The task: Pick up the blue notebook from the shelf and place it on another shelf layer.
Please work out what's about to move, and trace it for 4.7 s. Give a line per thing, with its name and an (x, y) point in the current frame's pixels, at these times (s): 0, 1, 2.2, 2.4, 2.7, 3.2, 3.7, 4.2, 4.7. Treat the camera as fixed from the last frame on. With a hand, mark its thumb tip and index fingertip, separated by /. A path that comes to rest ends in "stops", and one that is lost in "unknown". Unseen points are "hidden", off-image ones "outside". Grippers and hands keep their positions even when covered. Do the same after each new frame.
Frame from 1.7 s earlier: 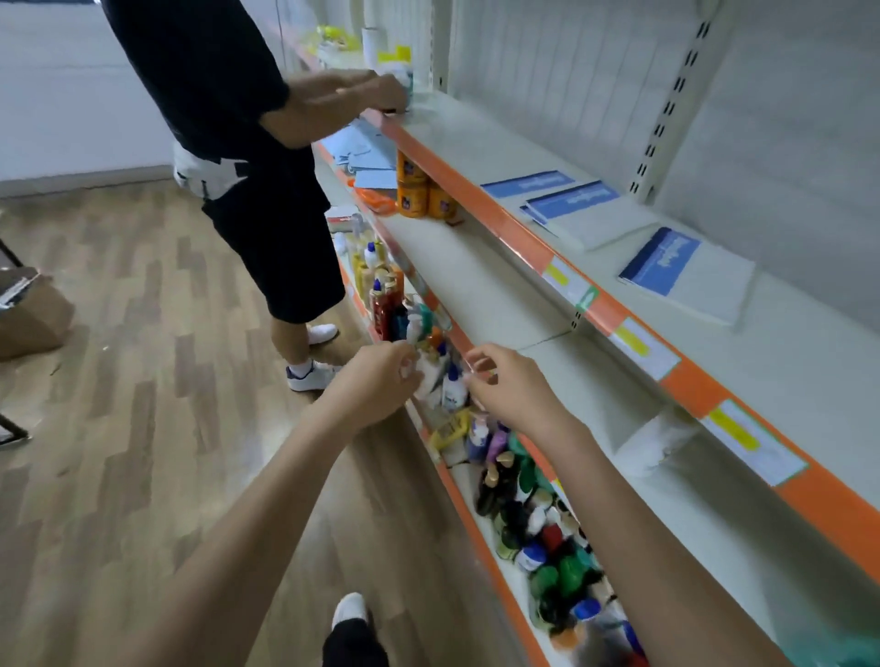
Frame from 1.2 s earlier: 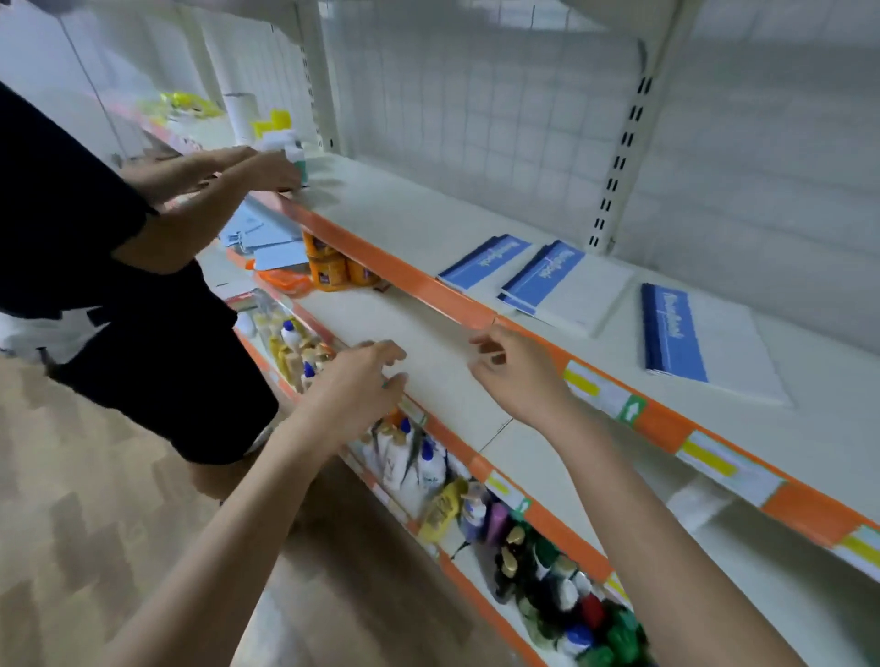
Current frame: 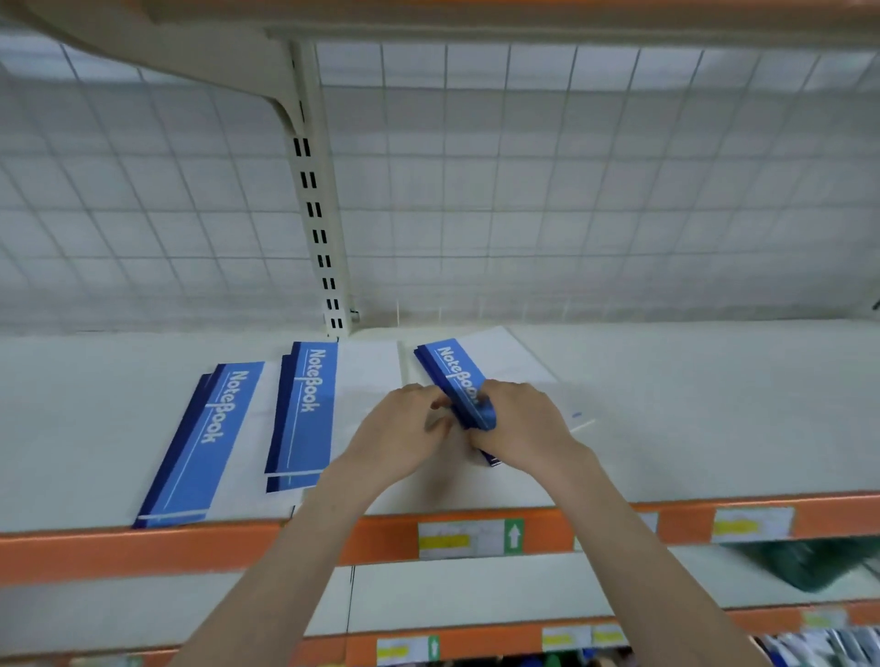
stack of blue and white notebooks: (500, 382) (507, 382) (504, 380) (504, 380) (501, 375) (395, 369) (357, 371) (359, 372) (363, 377)
left hand: (447, 411)/(453, 400) (438, 393)/(449, 379) (406, 391)/(437, 369) (405, 389)/(436, 369) (418, 366)/(434, 363) (368, 363)/(358, 354) (293, 335)/(313, 359) (308, 399)/(289, 392) (297, 381)/(295, 369)
right hand: (476, 432)/(483, 403) (464, 399)/(466, 378) (462, 379)/(455, 354) (457, 407)/(454, 378) (457, 381)/(444, 332) (376, 383)/(412, 338) (365, 408)/(336, 354) (359, 412)/(335, 359) (358, 416)/(339, 365)

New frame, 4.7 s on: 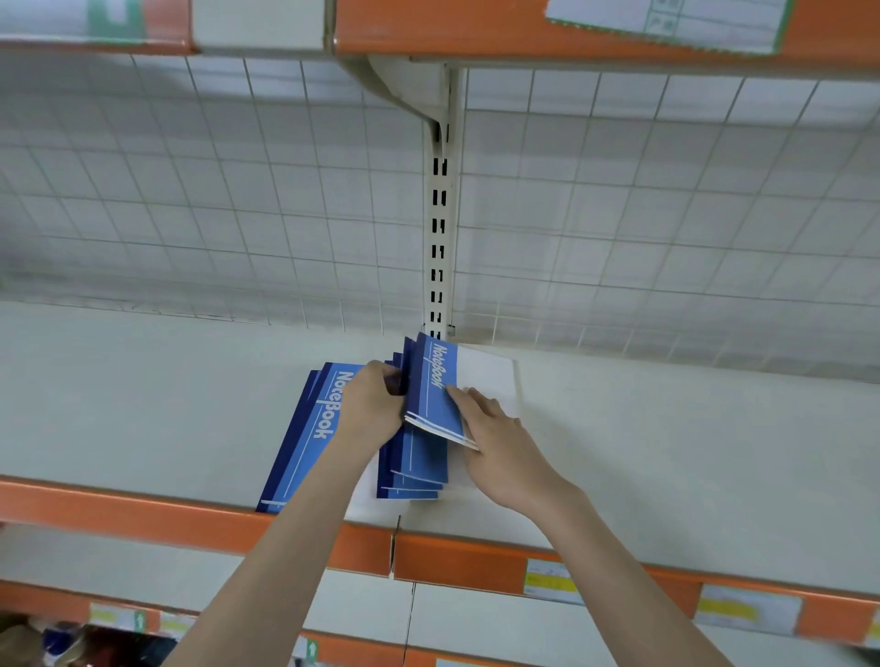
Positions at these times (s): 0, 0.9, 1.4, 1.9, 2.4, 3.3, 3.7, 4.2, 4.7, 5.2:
stack of blue and white notebooks: (463, 395) (470, 392) (467, 397) (459, 360) (441, 371) (819, 544) outside hidden hidden hidden
left hand: (404, 392)/(402, 379) (407, 411)/(395, 395) (406, 364)/(418, 371) (425, 356)/(421, 323) (434, 362)/(416, 356) (749, 447)/(760, 480) outside unknown
right hand: (463, 436)/(447, 382) (451, 435)/(457, 379) (451, 433)/(456, 378) (500, 354)/(497, 349) (467, 363)/(462, 344) outside unknown

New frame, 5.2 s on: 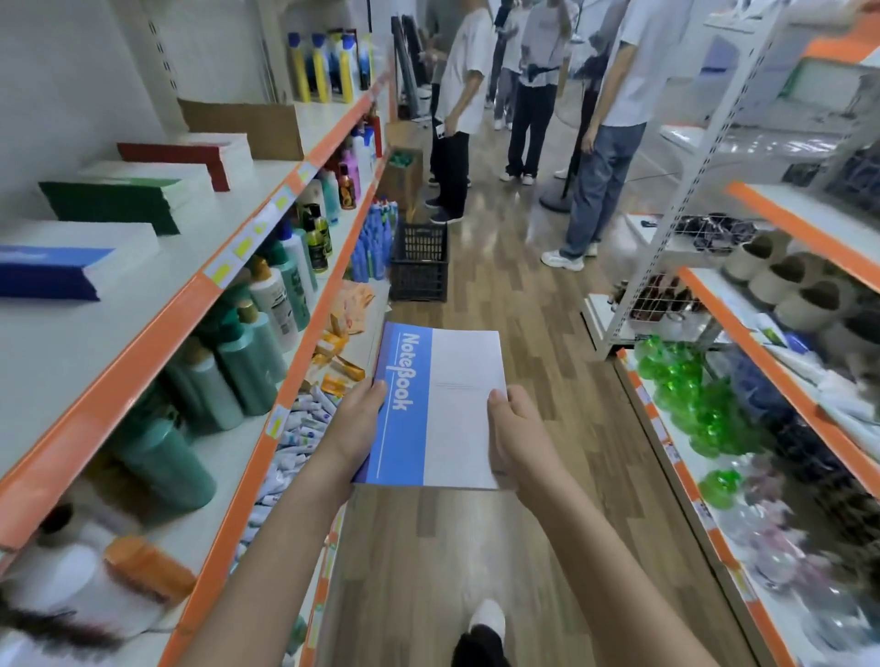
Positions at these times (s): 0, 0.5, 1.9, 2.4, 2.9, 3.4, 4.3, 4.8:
stack of blue and white notebooks: (435, 406) (440, 276) (226, 213) (186, 207) (83, 206) (65, 229) stops
left hand: (385, 377)/(406, 390) (405, 255)/(421, 260) (176, 228)/(184, 223) (128, 227)/(157, 247) (10, 233)/(38, 249) outside/(14, 246) outside/(13, 244) outside/(16, 241)
right hand: (498, 385)/(484, 398) (480, 253)/(472, 265) (228, 193)/(229, 210) (174, 195)/(181, 209) (90, 197)/(95, 207) (66, 215)/(76, 234) (70, 228)/(55, 226) (67, 215)/(55, 216)

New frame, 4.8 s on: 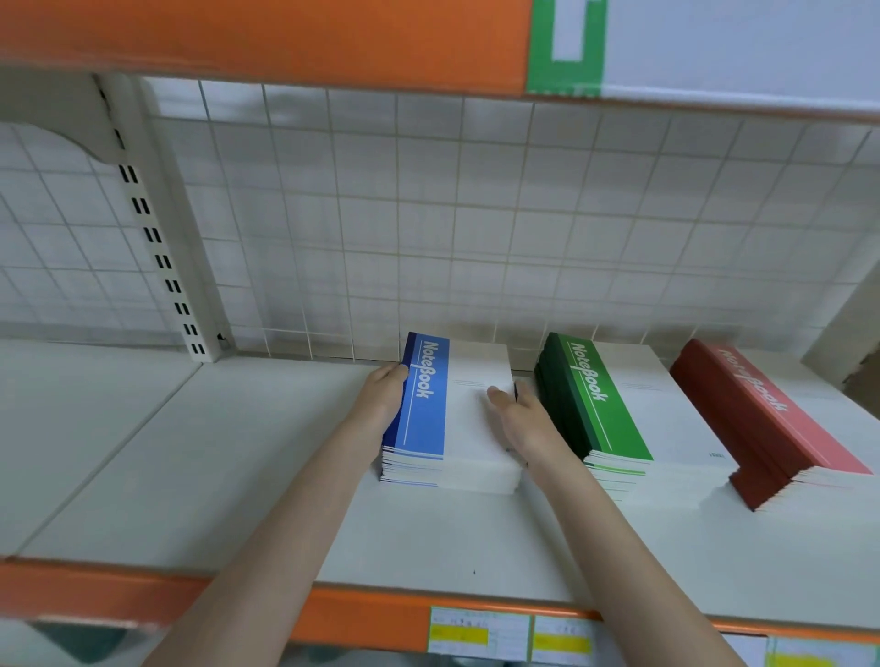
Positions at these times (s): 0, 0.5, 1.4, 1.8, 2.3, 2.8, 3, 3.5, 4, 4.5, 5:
left hand: (402, 367)/(418, 380) (316, 430)/(328, 409) outside unknown
right hand: (489, 387)/(503, 373) (416, 426)/(423, 382) outside outside outside outside outside outside outside outside outside

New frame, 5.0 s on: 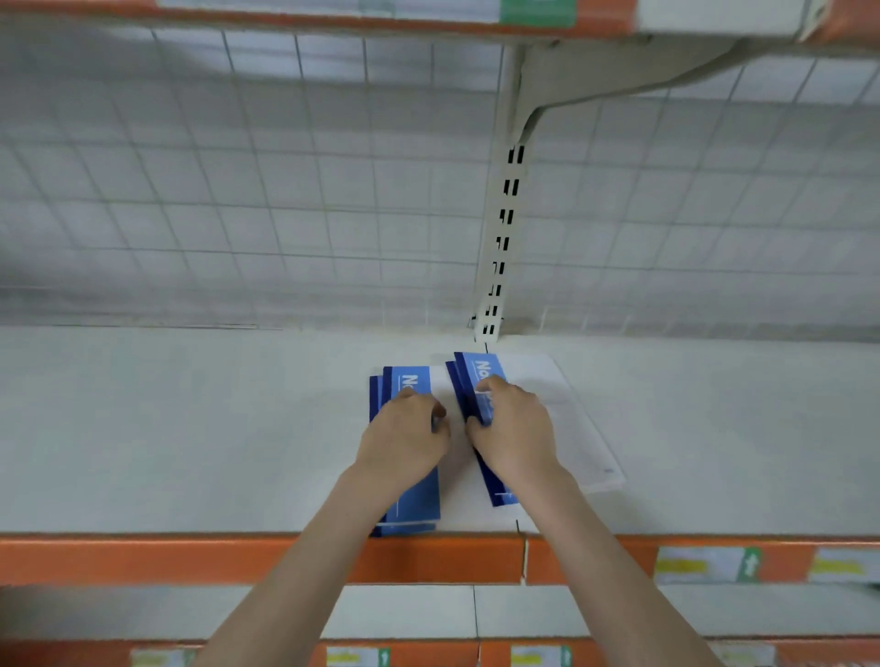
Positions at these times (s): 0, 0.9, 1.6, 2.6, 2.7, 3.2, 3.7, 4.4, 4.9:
stack of blue and white notebooks: (502, 429) (485, 429) (458, 434) (470, 433) (470, 434) (467, 431) (468, 431) (454, 427) (466, 435)
left hand: (441, 410)/(444, 408) (432, 388)/(441, 381) (390, 407)/(379, 405) (380, 392)/(381, 369) (384, 395)/(395, 377) (393, 380)/(402, 362) (382, 397)/(401, 392) (402, 363)/(416, 395) (368, 372)/(385, 390)
right hand: (473, 412)/(478, 384) (429, 422)/(425, 364) (416, 410)/(406, 406) (417, 395)/(408, 356) (417, 395)/(408, 360) (379, 405)/(395, 355) (408, 396)/(409, 346) (402, 386)/(405, 339) (406, 415)/(400, 349)

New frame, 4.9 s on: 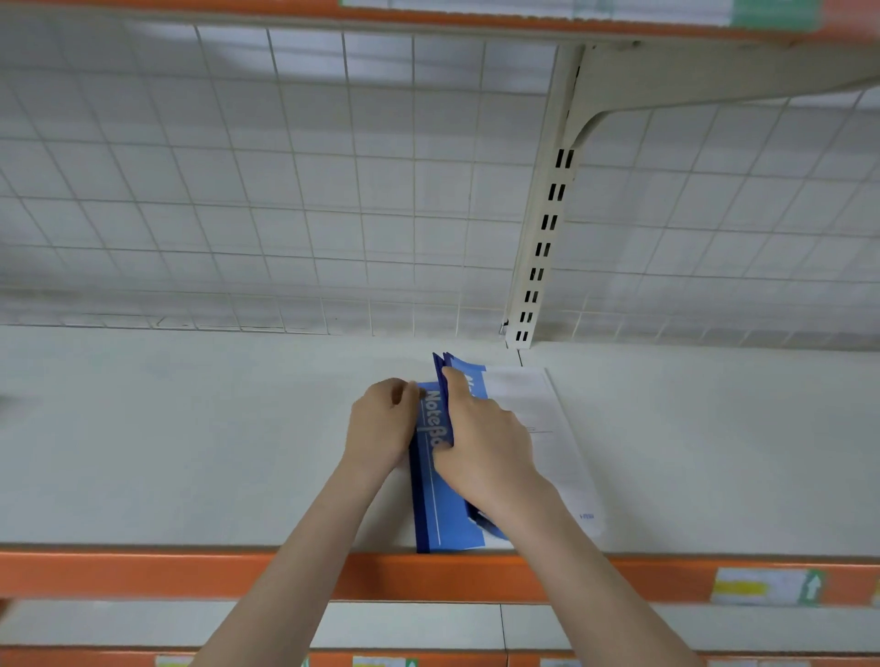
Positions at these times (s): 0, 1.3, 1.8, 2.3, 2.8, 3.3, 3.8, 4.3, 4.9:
stack of blue and white notebooks: (509, 447) (468, 383) (460, 387) (458, 387) (458, 380) (440, 374) (486, 410) (718, 488) outside
left hand: (407, 380)/(423, 399) (435, 336)/(429, 309) (407, 294)/(419, 316) (445, 376)/(438, 359) (449, 374)/(440, 348) (436, 366)/(430, 367) (444, 379)/(447, 389) (657, 440)/(663, 443) outside
right hand: (450, 427)/(443, 359) (494, 334)/(490, 332) (514, 322)/(506, 321) (457, 382)/(466, 352) (457, 380)/(463, 351) (497, 365)/(477, 374) (555, 402)/(528, 418) (826, 514)/(769, 521) unknown

